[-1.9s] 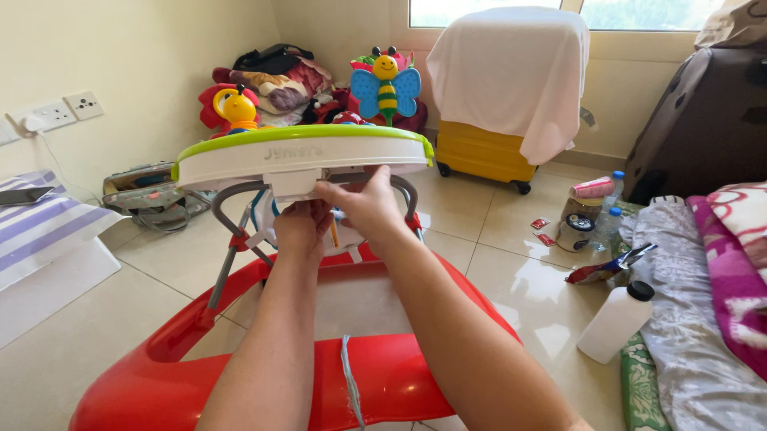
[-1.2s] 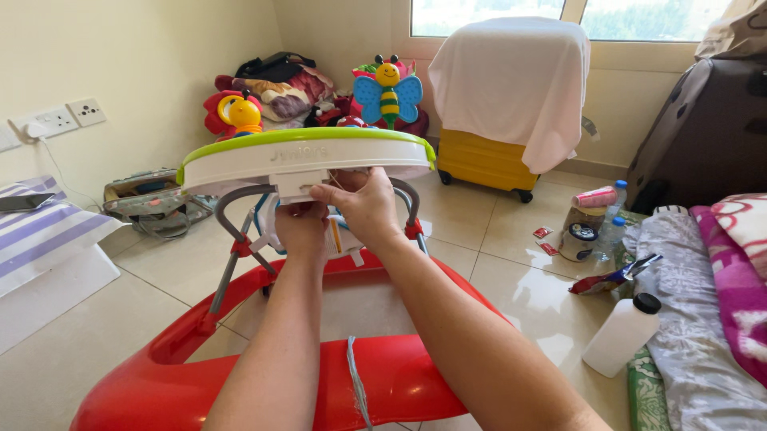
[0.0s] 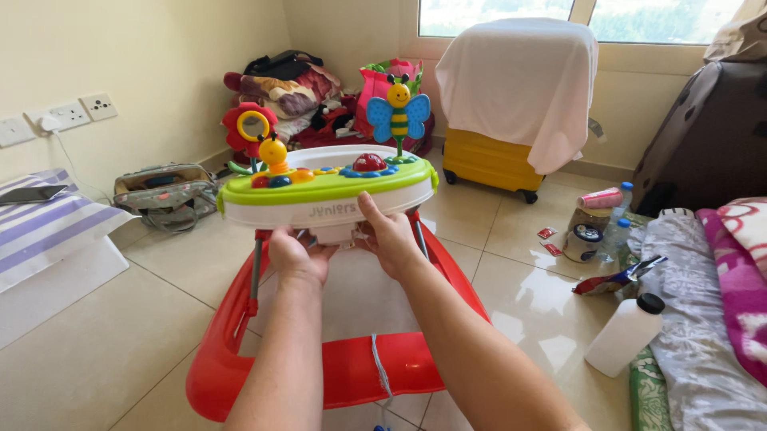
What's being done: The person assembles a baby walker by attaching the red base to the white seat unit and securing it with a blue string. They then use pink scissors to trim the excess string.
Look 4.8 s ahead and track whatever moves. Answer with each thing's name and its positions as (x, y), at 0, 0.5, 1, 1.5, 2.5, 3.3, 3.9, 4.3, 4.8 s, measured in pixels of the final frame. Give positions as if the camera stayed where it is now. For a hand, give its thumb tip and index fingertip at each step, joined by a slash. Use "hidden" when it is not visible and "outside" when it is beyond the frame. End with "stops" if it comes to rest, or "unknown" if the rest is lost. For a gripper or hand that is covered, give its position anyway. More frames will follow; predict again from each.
red and white baby walker: (333, 251) (341, 252) (343, 286) (337, 291) (338, 278) (335, 283) (323, 281) (335, 286) (328, 289)
light blue string: (381, 374) (381, 374) (381, 374) (371, 373) (366, 390) stops
thin brown wire tie: hidden hidden hidden hidden (346, 314) (344, 240) (342, 165) (354, 222) (368, 284)
left hand: (290, 216)/(309, 204) (307, 256)/(318, 260) (313, 304)/(324, 311) (307, 294)/(314, 295) (313, 282)/(311, 273) (305, 227)/(292, 211) (297, 182)/(286, 167) (277, 174)/(267, 169) (313, 177)/(276, 156)
right hand: (364, 201)/(358, 206) (369, 257)/(362, 262) (382, 322)/(378, 312) (358, 398)/(370, 344) (360, 295)/(356, 293) (362, 221)/(349, 215) (355, 172)/(358, 175) (361, 181)/(356, 174) (387, 195)/(377, 156)

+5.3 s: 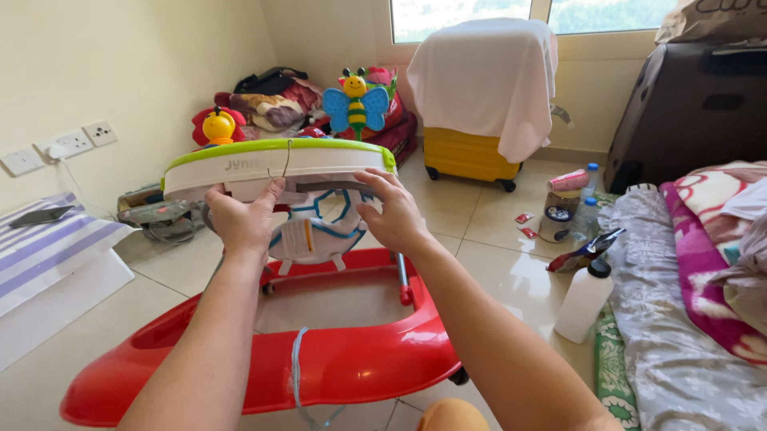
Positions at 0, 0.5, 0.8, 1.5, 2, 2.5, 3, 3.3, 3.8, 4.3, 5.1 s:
red and white baby walker: (288, 251) (313, 250) (315, 242) (320, 243) (316, 246) (308, 248) (305, 258) (305, 261) (299, 269) stops
pink scissors: (435, 354) (435, 354) (435, 354) (419, 356) (424, 347) (448, 295) (382, 249) (379, 263) (354, 299) (365, 321) (331, 237)
left hand: (279, 180)/(229, 176) (302, 237)/(280, 238) (306, 250)/(291, 246) (311, 254)/(301, 249) (304, 265)/(294, 256) (295, 272)/(285, 262) (296, 283)/(283, 269) (296, 286)/(280, 272) (290, 260)/(273, 246) (287, 230)/(280, 207) (281, 224)/(271, 190)
right hand: (358, 208)/(355, 172) (421, 277)/(423, 259) (433, 323)/(437, 315) (428, 362)/(429, 354) (436, 363)/(437, 353) (445, 310)/(449, 312) (391, 243)/(394, 250) (392, 227)/(383, 245) (345, 254)/(334, 266) (341, 303)/(355, 309) (317, 233)/(314, 237)

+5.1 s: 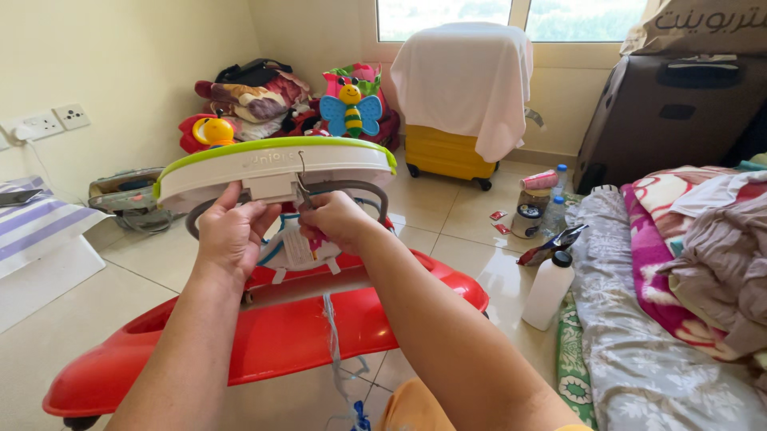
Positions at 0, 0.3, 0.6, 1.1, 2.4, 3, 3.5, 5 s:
red and white baby walker: (278, 251) (279, 256) (273, 264) (269, 270) (253, 297) (262, 272) (259, 255) (269, 271)
pink scissors: (309, 215) (306, 204) (313, 239) (294, 232) (300, 248) (302, 219) (309, 162) (309, 175)
thin brown wire tie: (302, 164) (302, 164) (302, 164) (302, 164) (302, 164) (302, 164) (302, 164) (239, 205)
left hand: (261, 203)/(252, 172) (257, 205)/(246, 179) (248, 215)/(238, 189) (238, 227)/(228, 200) (222, 258)/(200, 243) (279, 299)/(272, 273) (293, 310)/(295, 308) (268, 212)/(264, 210)
right hand: (295, 214)/(292, 218) (303, 206)/(299, 210) (304, 211)/(300, 215) (280, 251)/(279, 238) (287, 260)/(288, 240) (292, 225)/(297, 221) (293, 161)/(299, 163) (291, 173)/(297, 173)

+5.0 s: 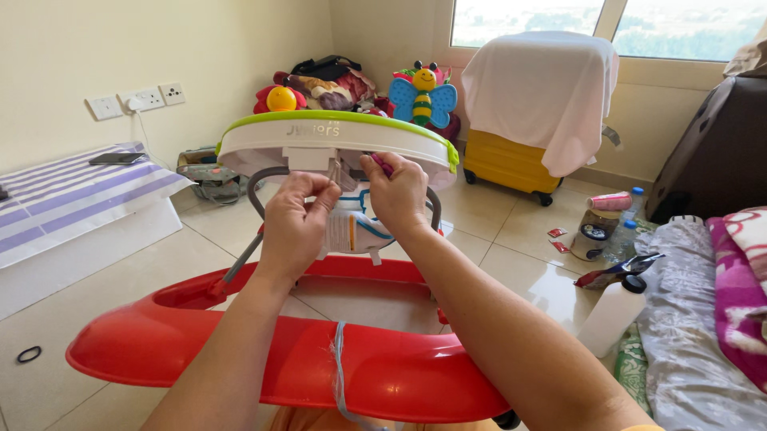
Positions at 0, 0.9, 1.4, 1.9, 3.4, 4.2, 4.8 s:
red and white baby walker: (330, 251) (328, 251) (329, 254) (331, 256) (316, 268) stops
pink scissors: (380, 163) (379, 167) (379, 172) (377, 177) (360, 230) (365, 242) (352, 233)
thin brown wire tie: (334, 171) (324, 158) (325, 188) (330, 189) (330, 206) (332, 215) (332, 220)
left hand: (339, 192)/(336, 190) (341, 169)/(336, 168) (342, 179)/(338, 177) (350, 184)/(348, 183) (328, 215)/(323, 216) (325, 218)/(319, 217) (323, 220)/(317, 219)
right hand: (363, 159)/(368, 160) (362, 162)/(368, 164) (362, 167)/(369, 168) (361, 172)/(365, 176) (381, 241)/(358, 233) (395, 248)/(361, 243) (369, 242)/(352, 232)

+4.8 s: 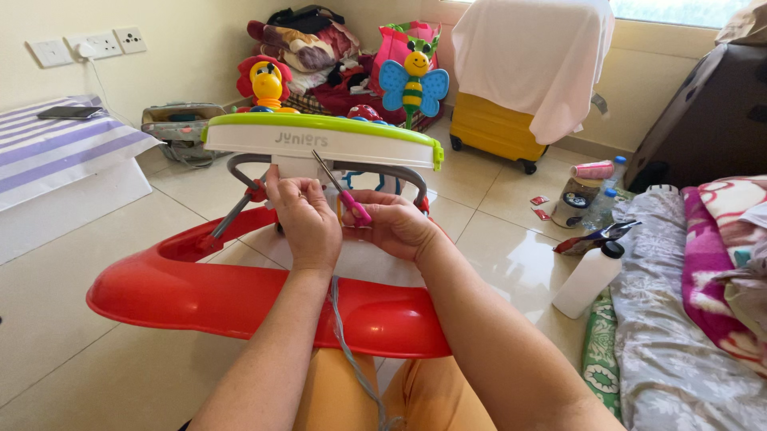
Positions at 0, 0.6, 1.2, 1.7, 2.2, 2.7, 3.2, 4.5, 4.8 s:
red and white baby walker: (307, 225) (310, 229) (315, 234) (313, 204) (321, 190) (322, 193) (330, 194) (313, 195) (316, 194)
pink scissors: (344, 195) (346, 239) (371, 160) (350, 125) (341, 128) (329, 154) (331, 177) (347, 204) (354, 216)
light blue string: (340, 333) (340, 333) (340, 333) (335, 278) (321, 257) (297, 265) (291, 311) (314, 311) (314, 311)
thin brown wire tie: (322, 182) (320, 198) (305, 202) (344, 255) (315, 330) stops
left hand: (315, 181)/(309, 180) (300, 182)/(295, 186) (298, 188)/(292, 193) (336, 255)/(332, 253) (338, 254)/(339, 234) (296, 248)/(302, 247) (273, 329)/(276, 329) (304, 182)/(284, 155) (302, 184)/(284, 157)
right hand: (362, 204)/(344, 195) (354, 242)/(337, 220) (370, 173)/(372, 146) (343, 143)/(348, 125) (336, 146)/(341, 131) (325, 169)/(330, 156) (330, 189)/(333, 176) (356, 220)/(350, 203) (367, 227)/(358, 211)

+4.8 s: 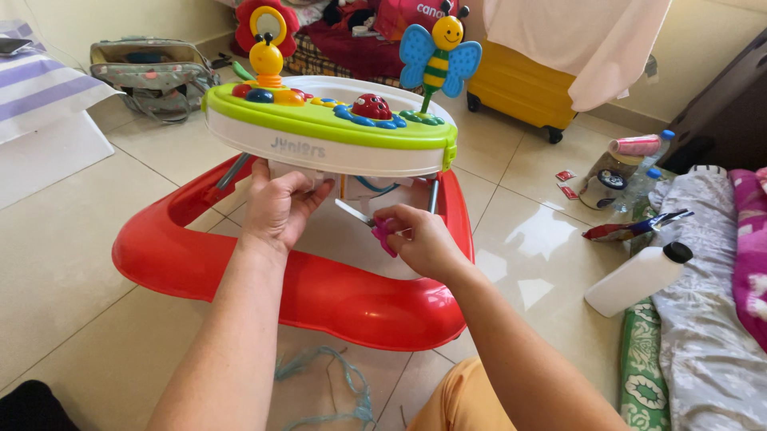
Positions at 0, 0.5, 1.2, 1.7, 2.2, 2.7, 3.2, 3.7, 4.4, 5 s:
red and white baby walker: (324, 194) (315, 196) (315, 180) (311, 177) (305, 175) (300, 180) (294, 180) (325, 163) (442, 126) (444, 137)
pink scissors: (373, 224) (330, 124) (341, 67) (339, 7) outside outside outside outside outside hidden
left hand: (305, 183)/(279, 141) (302, 177)/(274, 132) (317, 202)/(304, 165) (312, 243)/(308, 233) (313, 104)/(244, 81) (302, 61)/(274, 57) (314, 34)/(252, 29) (420, 114)/(386, 86) (452, 139)/(443, 129) (386, 94)/(387, 65)
right hand: (390, 239)/(377, 217) (355, 147)/(328, 101) (357, 131)/(320, 64) (354, 83)/(307, 0) (337, 62)/outside (321, 54)/outside (359, 3)/outside outside outside (592, 26)/outside

